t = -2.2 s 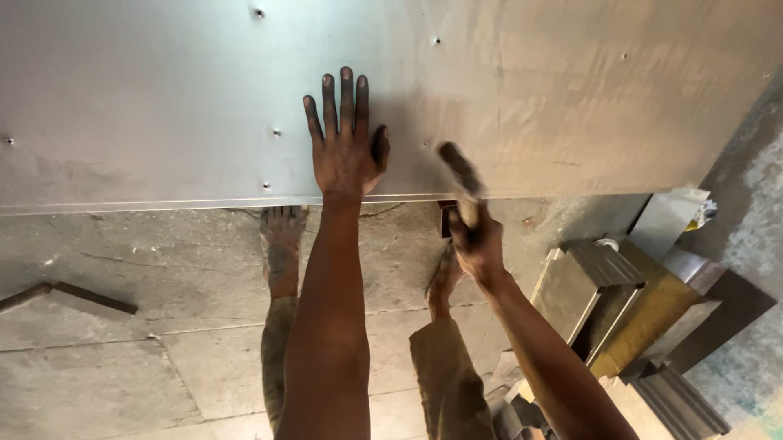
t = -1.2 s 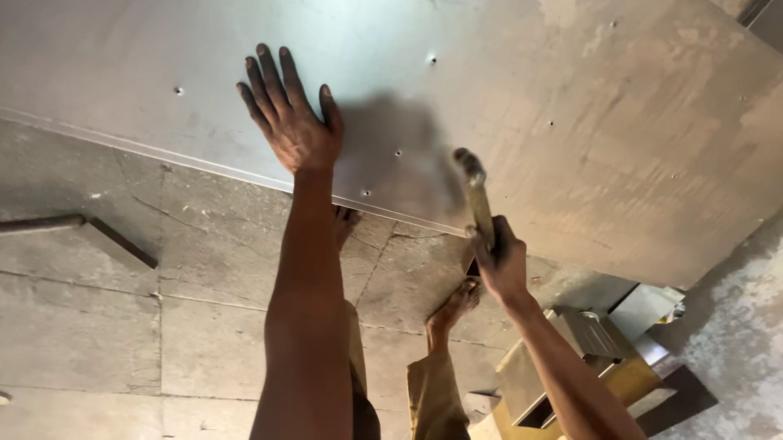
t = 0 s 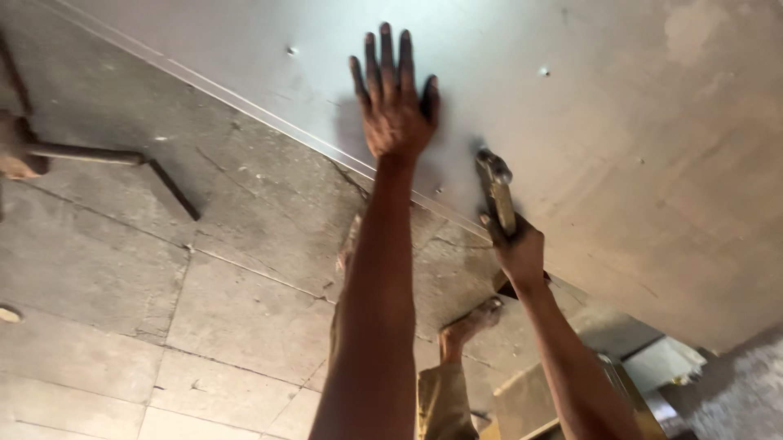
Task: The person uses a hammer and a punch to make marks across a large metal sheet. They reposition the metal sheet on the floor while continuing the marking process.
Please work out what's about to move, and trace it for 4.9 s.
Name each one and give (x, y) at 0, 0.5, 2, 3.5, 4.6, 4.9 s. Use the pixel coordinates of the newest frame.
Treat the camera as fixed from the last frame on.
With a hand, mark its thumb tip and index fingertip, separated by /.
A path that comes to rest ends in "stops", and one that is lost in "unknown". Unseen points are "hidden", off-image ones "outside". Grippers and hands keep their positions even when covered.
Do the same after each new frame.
ball-peen hammer with wooden handle: (502, 202) (593, 310) (535, 343) (657, 350) (663, 383) (659, 374)
large metal sheet with punch marks: (465, 122) (506, 134) (564, 207) (539, 204) (514, 219) (514, 219)
left hand: (430, 77)/(401, 33) (418, 74)/(393, 33) (446, 200)/(528, 132) (498, 220)/(564, 134) (464, 235)/(520, 158) (464, 234)/(522, 158)
right hand: (486, 217)/(497, 220) (579, 293)/(566, 283) (527, 334)/(523, 332) (627, 346)/(626, 355) (638, 366)/(627, 365) (626, 366)/(617, 368)

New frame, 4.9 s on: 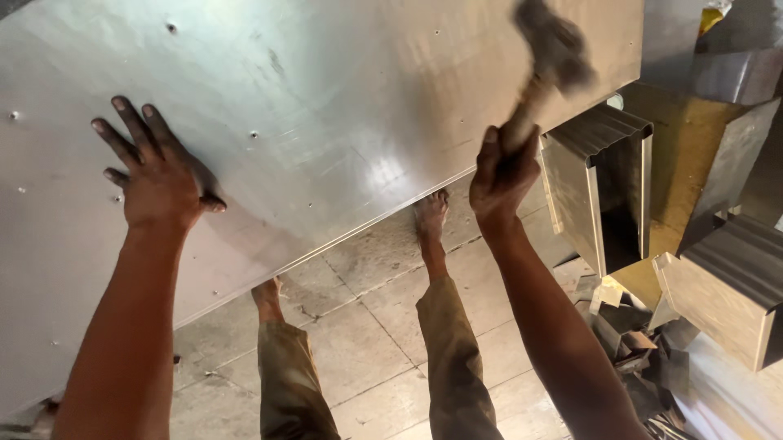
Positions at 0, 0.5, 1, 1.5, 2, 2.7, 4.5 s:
ball-peen hammer with wooden handle: (535, 92) (459, 78) (415, 215) (316, 139) (318, 134) (170, 171) (421, 237)
large metal sheet with punch marks: (275, 128) (274, 127) (239, 156) (246, 146) (222, 168) (152, 193) (297, 157)
left hand: (228, 204)/(142, 107) (227, 199)/(141, 102) (204, 162)/(160, 87) (204, 134)/(175, 76) (211, 168)/(123, 110) (143, 224)/(30, 157) (133, 114)/(80, 84)
right hand: (487, 130)/(495, 137) (450, 119)/(465, 126) (338, 189)/(349, 177) (335, 171)/(355, 169) (341, 168)/(355, 158) (206, 197)/(228, 191) (441, 202)/(430, 207)

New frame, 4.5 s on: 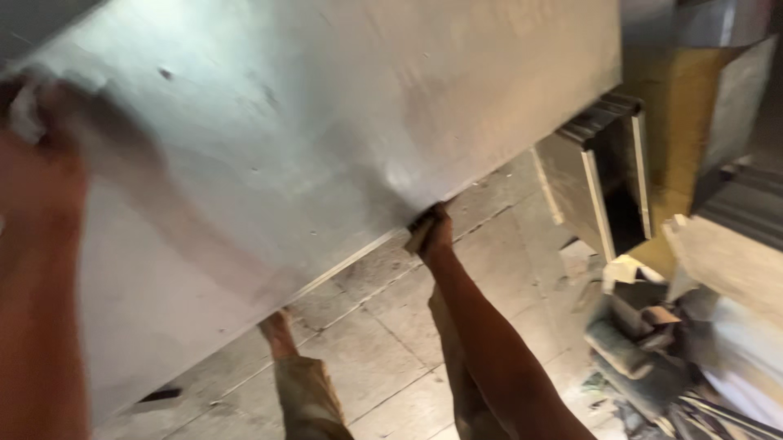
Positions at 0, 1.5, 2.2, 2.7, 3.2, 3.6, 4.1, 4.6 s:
ball-peen hammer with wooden handle: (422, 232) outside (533, 77) (555, 100) (437, 46) outside outside (227, 326)
large metal sheet with punch marks: (281, 159) (352, 121) (310, 180) (310, 174) (307, 174) (252, 203) (194, 240) (165, 258)
left hand: (99, 128)/(37, 100) (196, 53)/(190, 82) (218, 60)/(209, 82) (224, 55)/(220, 86) (239, 47)/(225, 68) (259, 34)/(256, 53) (3, 171)/(17, 207) (22, 169)/(29, 203)
right hand: (438, 193)/(428, 199) (594, 4)/(593, 20) (478, 119)/(481, 125) (470, 108)/(471, 116) (420, 90)/(437, 102) (261, 33)/(283, 26) (282, 22)/(308, 21) (149, 276)/(169, 249)

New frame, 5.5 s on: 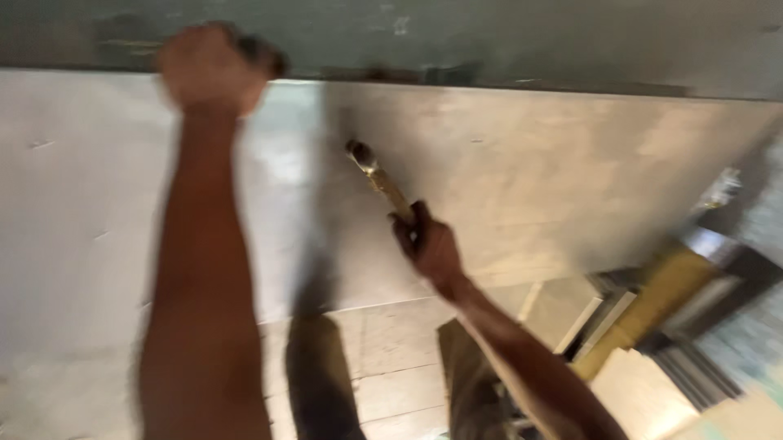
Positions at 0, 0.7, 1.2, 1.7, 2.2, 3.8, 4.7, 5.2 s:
ball-peen hammer with wooden handle: (385, 186) (526, 239) (482, 164) (326, 38) (349, 37) hidden (523, 246) (451, 221)
large metal sheet with punch marks: (355, 196) (382, 197) (368, 196) (286, 198) (214, 226) hidden (510, 97) (457, 46)
left hand: (264, 49)/(228, 61) (239, 45)/(181, 52) (259, 44)/(212, 57) (261, 38)/(237, 19) (236, 287)/(249, 279) unknown
right hand: (395, 217)/(409, 218) (487, 247)/(494, 244) (472, 199)/(487, 211) (320, 88)/(344, 78) (335, 71)/(353, 73) unknown

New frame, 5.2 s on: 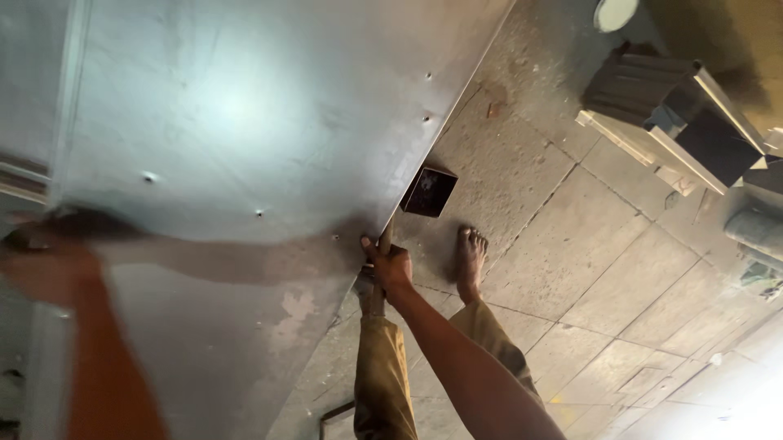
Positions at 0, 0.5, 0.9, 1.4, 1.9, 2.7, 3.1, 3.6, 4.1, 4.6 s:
ball-peen hammer with wooden handle: (384, 251) (454, 224) (525, 198) (559, 174) (453, 164) (451, 109) outside outside (483, 11) outside
large metal sheet with punch marks: (239, 196) (240, 163) (237, 182) (237, 182) (237, 182) (237, 182) (237, 182) (237, 182) (257, 194) (278, 225)
left hand: (57, 202)/(21, 211) (402, 178)/(364, 137) (391, 174)/(364, 136) (396, 173)/(368, 134) (400, 175)/(370, 134) (397, 174)/(370, 135) (399, 172)/(370, 134) (395, 164)/(371, 132) (408, 180)/(380, 159) (277, 329)/(308, 307)
right hand: (358, 234)/(364, 248) (363, 228)/(368, 238) (492, 241)/(494, 246) (506, 197)/(511, 192) (459, 181)/(469, 175) (466, 138)/(481, 129) outside outside (444, 43)/(459, 59) (455, 36)/(473, 49)

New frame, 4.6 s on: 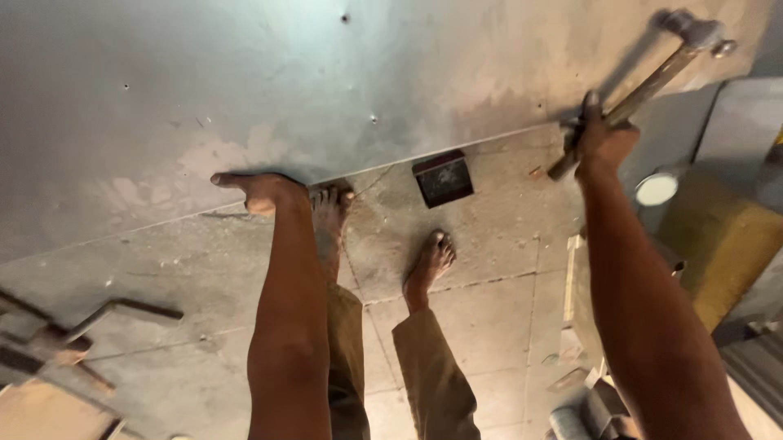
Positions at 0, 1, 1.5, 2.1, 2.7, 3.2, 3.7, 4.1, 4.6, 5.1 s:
ball-peen hammer with wooden handle: (646, 88) (423, 150) (547, 104) (515, 212) (521, 193) (727, 201) (677, 125) (673, 121) (499, 196) (450, 178)
large metal sheet with punch marks: (318, 79) (320, 77) (321, 80) (357, 126) (371, 91) (353, 82) (356, 80) (358, 86) (321, 123) (318, 121)
left hand: (201, 168)/(242, 184) (221, 169)/(274, 186) (218, 172)/(264, 195) (235, 244)/(274, 245) (315, 194)/(272, 102) (317, 201)/(277, 102) (325, 202)/(277, 104) (335, 199)/(290, 104) (345, 194)/(316, 94) (333, 165)/(320, 87)
right hand: (588, 96)/(584, 120) (443, 183)/(456, 172) (496, 113)/(504, 124) (477, 222)/(482, 227) (500, 209)/(500, 207) (698, 173)/(710, 174) (652, 148)/(662, 155) (627, 148)/(631, 156) (469, 233)/(475, 242) (437, 209)/(453, 199)

